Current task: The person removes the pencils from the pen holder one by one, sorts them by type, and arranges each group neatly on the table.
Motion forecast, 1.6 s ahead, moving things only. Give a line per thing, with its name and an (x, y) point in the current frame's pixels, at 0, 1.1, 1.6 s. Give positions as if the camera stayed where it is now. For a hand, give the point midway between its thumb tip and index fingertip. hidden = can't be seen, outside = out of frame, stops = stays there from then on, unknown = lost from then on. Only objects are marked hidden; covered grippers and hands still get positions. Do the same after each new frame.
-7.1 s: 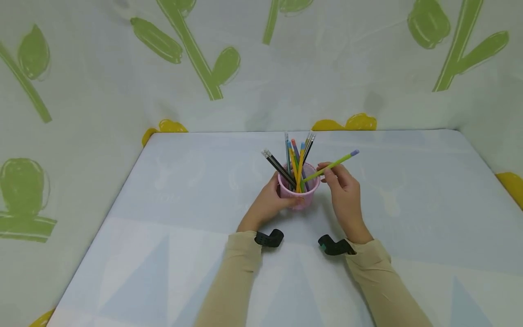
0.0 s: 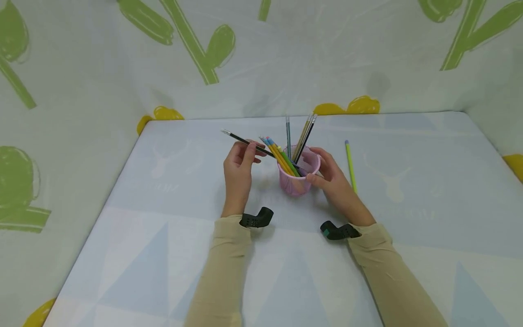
black striped pencil: (258, 149) (229, 150) (239, 157)
left hand: (255, 143) (219, 136) (235, 146)

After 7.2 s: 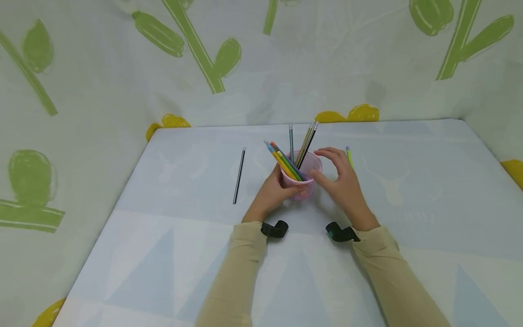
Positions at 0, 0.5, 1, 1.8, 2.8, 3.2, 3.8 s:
green pen with black tip: (291, 167) (291, 167) (287, 163) (290, 167) (343, 145) (370, 137) (367, 151)
right hand: (313, 161) (303, 156) (289, 164) (288, 169) (349, 127) (376, 121) (369, 135)

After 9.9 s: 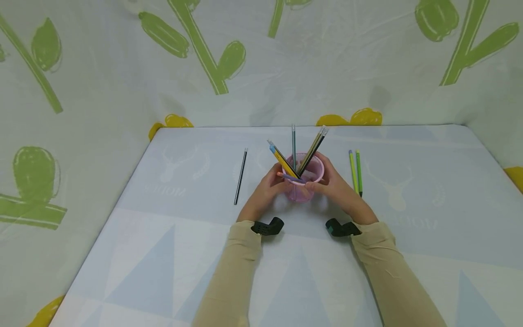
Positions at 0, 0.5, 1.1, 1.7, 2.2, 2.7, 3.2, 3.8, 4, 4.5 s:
black striped pencil: (287, 162) (287, 162) (285, 161) (282, 163) (277, 161) (255, 152) (229, 153) (226, 156) (228, 158) (231, 166)
left hand: (290, 171) (282, 164) (284, 160) (284, 165) (279, 161) (246, 146) (215, 141) (219, 143) (222, 149) (232, 161)

